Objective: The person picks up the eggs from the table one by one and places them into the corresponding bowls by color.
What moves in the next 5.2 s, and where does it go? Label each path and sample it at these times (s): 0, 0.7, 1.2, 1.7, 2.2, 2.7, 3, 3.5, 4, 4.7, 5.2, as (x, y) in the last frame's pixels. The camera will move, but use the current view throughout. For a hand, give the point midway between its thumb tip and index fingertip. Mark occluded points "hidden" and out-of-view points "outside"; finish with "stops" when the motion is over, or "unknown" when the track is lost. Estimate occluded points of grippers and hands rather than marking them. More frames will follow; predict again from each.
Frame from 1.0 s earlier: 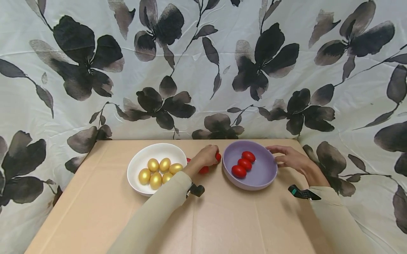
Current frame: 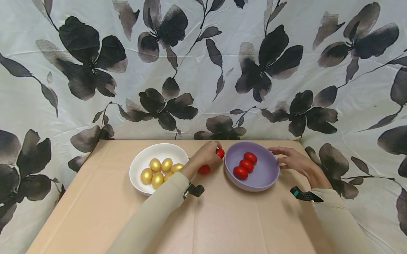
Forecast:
red egg: (220, 153) (220, 152) (221, 152) (224, 154) (229, 155) (233, 156) (236, 157) (239, 161) (240, 164) (241, 170) (237, 173)
left hand: (220, 153) (220, 151) (221, 153) (225, 155) (230, 156) (234, 157) (237, 158) (240, 161) (241, 165) (242, 168) (236, 155)

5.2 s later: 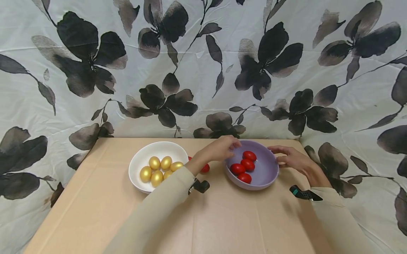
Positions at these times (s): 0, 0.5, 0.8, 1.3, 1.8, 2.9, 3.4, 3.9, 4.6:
red egg: (189, 159) (189, 159) (189, 159) (189, 159) (189, 159) (196, 156) (204, 149) (206, 150) (211, 148)
left hand: (237, 151) (219, 148) (210, 151) (202, 155) (202, 153) (194, 157) (202, 151) (207, 150) (213, 148)

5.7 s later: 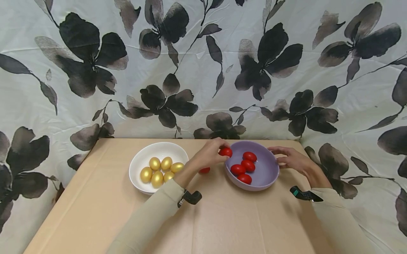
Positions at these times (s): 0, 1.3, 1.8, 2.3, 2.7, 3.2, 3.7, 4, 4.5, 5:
red egg: (226, 152) (241, 160) (243, 162) (244, 161) (244, 161) (244, 166) (245, 176) (251, 183) stops
left hand: (228, 153) (244, 162) (246, 164) (246, 163) (245, 162) (244, 167) (239, 172) (231, 167) (216, 157) (205, 155)
right hand: (271, 156) (272, 156) (271, 156) (269, 153) (267, 152) (267, 154) (267, 162) stops

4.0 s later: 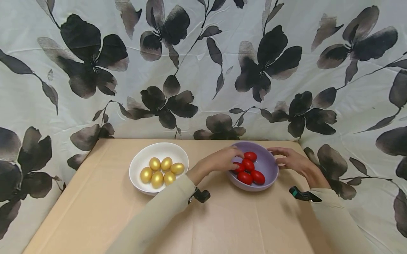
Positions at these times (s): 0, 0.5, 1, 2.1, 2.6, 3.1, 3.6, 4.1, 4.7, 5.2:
red egg: (204, 165) (204, 165) (204, 165) (205, 167) (208, 167) (211, 162) (213, 157) (217, 155) (223, 150) (229, 152)
left hand: (240, 164) (225, 155) (214, 155) (206, 167) (208, 167) (211, 163) (214, 158) (219, 155) (224, 151) (231, 152)

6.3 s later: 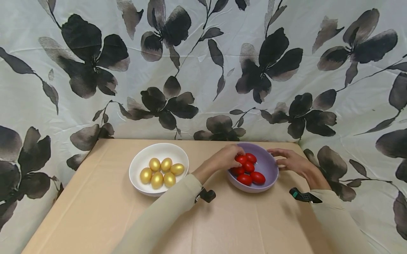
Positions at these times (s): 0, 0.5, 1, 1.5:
red egg: (240, 159) (245, 163) (248, 165) (248, 167)
left hand: (243, 161) (247, 163) (250, 166) (246, 164)

